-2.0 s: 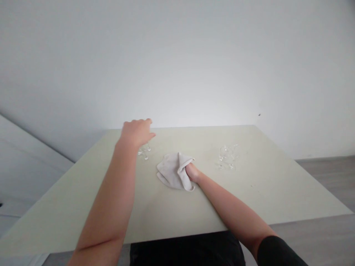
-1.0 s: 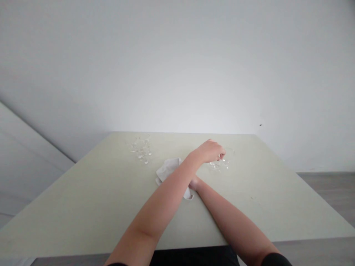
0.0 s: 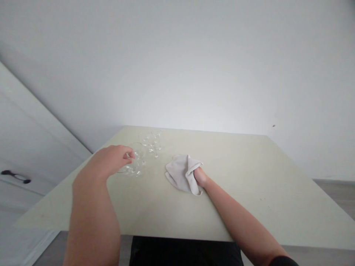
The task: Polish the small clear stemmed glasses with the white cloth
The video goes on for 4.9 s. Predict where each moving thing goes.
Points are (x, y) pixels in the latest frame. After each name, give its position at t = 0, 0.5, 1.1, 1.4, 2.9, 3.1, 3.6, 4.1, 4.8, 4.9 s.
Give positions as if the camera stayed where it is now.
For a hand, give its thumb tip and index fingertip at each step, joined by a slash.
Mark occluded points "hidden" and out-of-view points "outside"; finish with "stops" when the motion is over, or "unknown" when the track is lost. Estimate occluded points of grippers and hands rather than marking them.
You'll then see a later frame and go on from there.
white cloth: (183, 174) (183, 174) (184, 174) (191, 180) (192, 179) (186, 173) stops
left hand: (129, 160)/(132, 161) (130, 155)/(132, 153) (137, 146)/(139, 140) (191, 164)/(190, 164) (189, 169)/(188, 171) (181, 162)/(177, 162) (173, 158)/(170, 160) stops
right hand: (186, 161)/(177, 163) (186, 161)/(178, 162) (187, 162)/(180, 162) (188, 163)/(184, 164) (187, 163)/(183, 165) (187, 161)/(181, 163) (187, 160)/(178, 160) (187, 160)/(178, 160) (186, 161)/(179, 163) (186, 161)/(179, 164)

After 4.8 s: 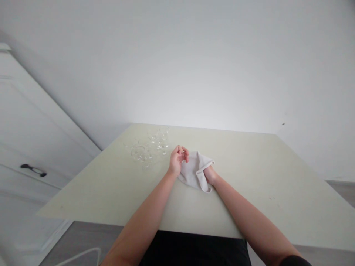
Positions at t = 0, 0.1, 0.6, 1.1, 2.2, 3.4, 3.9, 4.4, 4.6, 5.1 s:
white cloth: (195, 171) (195, 171) (195, 171) (195, 171) (195, 170) (206, 161) stops
small clear stemmed glass: (164, 146) (164, 146) (164, 146) (164, 146) (164, 146) (183, 151) (201, 158) (198, 157) stops
left hand: (182, 154)/(180, 156) (183, 154)/(180, 155) (182, 154)/(180, 155) (182, 153)/(180, 155) (180, 152)/(178, 152) (188, 152)/(185, 150) (196, 163)/(196, 163) (189, 154)/(188, 156) stops
right hand: (196, 157)/(188, 160) (196, 158)/(188, 161) (196, 158)/(188, 161) (195, 158)/(187, 159) (196, 158)/(189, 161) (211, 152)/(202, 152) (208, 153)/(208, 152) (203, 158)/(205, 154) stops

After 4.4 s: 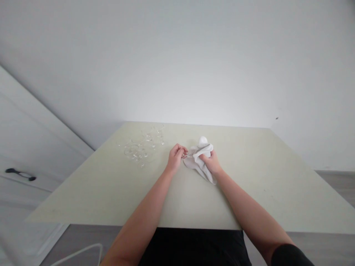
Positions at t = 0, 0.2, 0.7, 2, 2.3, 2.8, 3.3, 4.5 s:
left hand: (184, 150)/(183, 153) (183, 149)/(182, 150) (183, 150)/(181, 152) (183, 152)/(181, 155) (181, 151)/(179, 154) (181, 148)/(179, 154) (179, 150)/(177, 153) (177, 151)/(176, 153)

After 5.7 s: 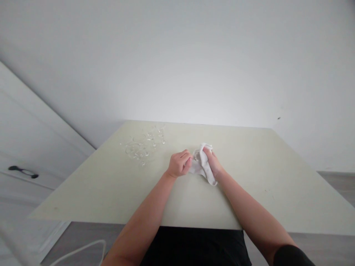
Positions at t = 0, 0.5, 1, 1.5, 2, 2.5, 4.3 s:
white cloth: (205, 163) (204, 164) (202, 155) (203, 160) (201, 166) (200, 168) (205, 165)
right hand: (203, 148)/(201, 151) (201, 150)/(200, 151) (195, 161)/(198, 155) (206, 148)/(204, 156) (196, 162)/(196, 156) (194, 163)/(195, 161) (203, 153)/(198, 152)

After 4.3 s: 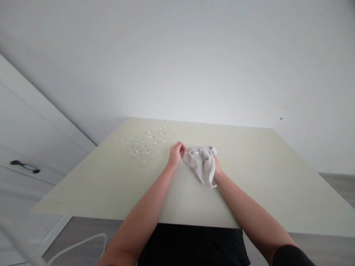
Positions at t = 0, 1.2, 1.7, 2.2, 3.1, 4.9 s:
white cloth: (205, 164) (194, 166) (193, 166) (196, 163) (199, 160) hidden
small clear stemmed glass: (194, 154) (192, 154) (192, 151) (193, 152) (186, 145) (234, 143)
left hand: (183, 143)/(184, 150) (193, 151)/(195, 147) (196, 151)/(195, 146) (187, 148)/(197, 147) (187, 143)/(182, 135) (239, 150)/(233, 137)
right hand: (204, 151)/(199, 151) (189, 164)/(187, 161) (190, 161)/(187, 159) unknown

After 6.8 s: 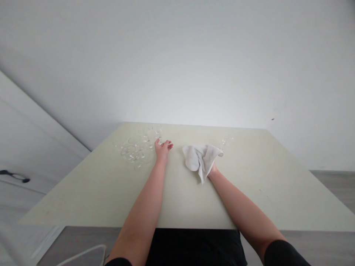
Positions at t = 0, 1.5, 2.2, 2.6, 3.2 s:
small clear stemmed glass: (160, 138) (189, 156) (189, 155) (190, 155) (189, 152)
left hand: (168, 141)/(159, 139) (186, 152)/(186, 158) (188, 153)/(185, 158) (190, 158)/(189, 156) (187, 153)/(185, 153)
right hand: (210, 149)/(198, 150) (194, 155)/(194, 152) (194, 155)/(195, 152) (197, 153)/(197, 150) (193, 155)/(194, 152)

